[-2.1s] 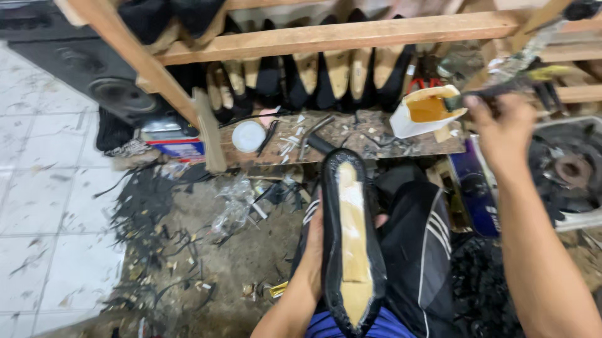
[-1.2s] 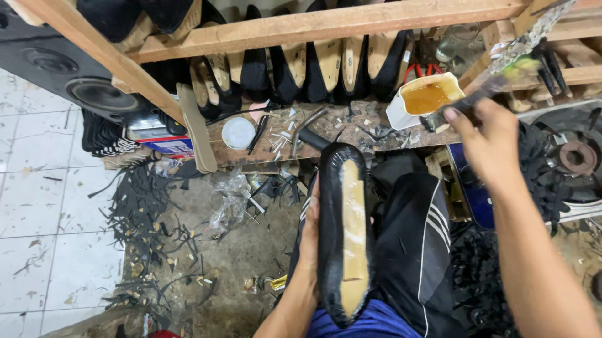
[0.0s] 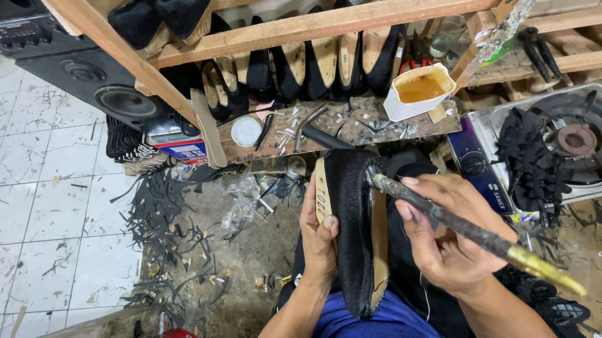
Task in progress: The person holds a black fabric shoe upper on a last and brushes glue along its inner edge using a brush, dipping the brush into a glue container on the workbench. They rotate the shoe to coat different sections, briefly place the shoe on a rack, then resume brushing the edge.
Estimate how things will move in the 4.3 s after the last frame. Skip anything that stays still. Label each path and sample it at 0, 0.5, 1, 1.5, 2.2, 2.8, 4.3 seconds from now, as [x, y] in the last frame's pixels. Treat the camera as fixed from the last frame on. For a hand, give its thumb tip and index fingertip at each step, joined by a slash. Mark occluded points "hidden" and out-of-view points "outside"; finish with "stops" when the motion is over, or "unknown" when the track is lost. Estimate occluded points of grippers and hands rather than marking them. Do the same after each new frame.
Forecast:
black shoe upper on a wooden last: [354, 230] [353, 234] [357, 237] [355, 239] [357, 241] [359, 242] [353, 233]
glue brush with yellow-tipped handle: [466, 229] [455, 259] [472, 249] [475, 245] [431, 261] [445, 254] [432, 237]
left hand: [336, 215]/[321, 170] [335, 216]/[319, 171] [338, 218]/[324, 172] [333, 214]/[325, 172] [332, 213]/[325, 174] [334, 211]/[329, 174] [326, 205]/[323, 167]
right hand: [406, 195]/[417, 180] [402, 211]/[412, 196] [409, 206]/[418, 192] [404, 201]/[415, 188] [389, 221]/[394, 202] [395, 212]/[398, 192] [392, 238]/[386, 222]

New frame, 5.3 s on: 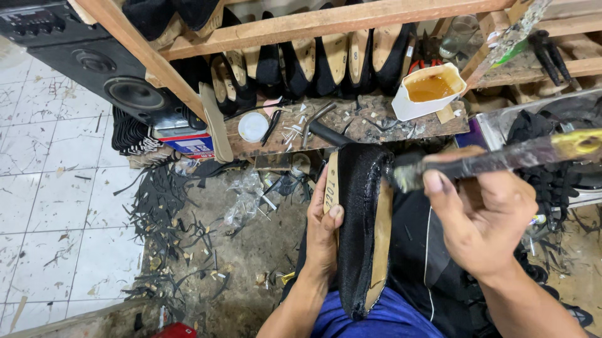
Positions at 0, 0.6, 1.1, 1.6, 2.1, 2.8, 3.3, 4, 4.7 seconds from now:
black shoe upper on a wooden last: [361, 229] [362, 230] [351, 226] [334, 222] [353, 216] [350, 188] [323, 167] [323, 183] [348, 202]
glue brush with yellow-tipped handle: [499, 161] [501, 156] [503, 225] [545, 201] [545, 195] [508, 168] [489, 271] [470, 236] [454, 205]
left hand: [342, 206]/[336, 162] [340, 213]/[342, 162] [322, 183]/[372, 184] [334, 189]/[364, 194] [323, 175]/[351, 165] [318, 163]/[333, 155] [290, 150]/[315, 142] [290, 167]/[309, 157] [324, 164]/[348, 160]
right hand: [432, 175]/[437, 165] [430, 170]/[433, 160] [452, 219]/[453, 197] [535, 218]/[530, 206] [532, 211]/[534, 201] [464, 175]/[466, 166] [442, 277]/[434, 257] [548, 233]/[532, 227] [407, 199]/[412, 182]

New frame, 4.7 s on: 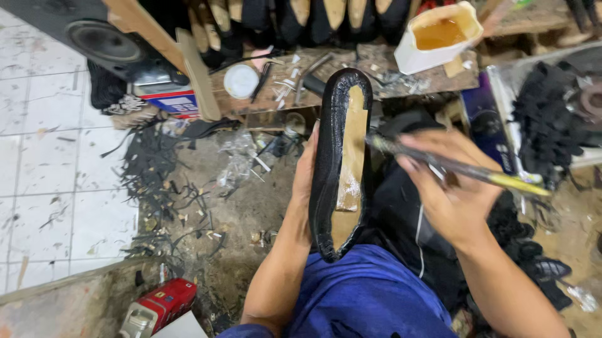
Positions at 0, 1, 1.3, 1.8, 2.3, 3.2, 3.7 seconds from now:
black shoe upper on a wooden last: [342, 163] [340, 172] [315, 172] [322, 173] [328, 173] [425, 157] [378, 127]
glue brush with yellow-tipped handle: [456, 166] [389, 213] [535, 142] [539, 150] [579, 193] [455, 86] [495, 70]
left hand: [318, 123]/[343, 118] [321, 134]/[346, 132] [323, 138]/[350, 123] [327, 142]/[363, 128] [334, 140]/[361, 130] [376, 193]/[365, 147] [350, 174]/[346, 150]
right hand: [406, 160]/[412, 142] [388, 208]/[374, 184] [509, 162]/[515, 150] [508, 153]/[518, 139] [511, 168]/[565, 136] [445, 90]/[439, 62] [485, 64]/[474, 72]

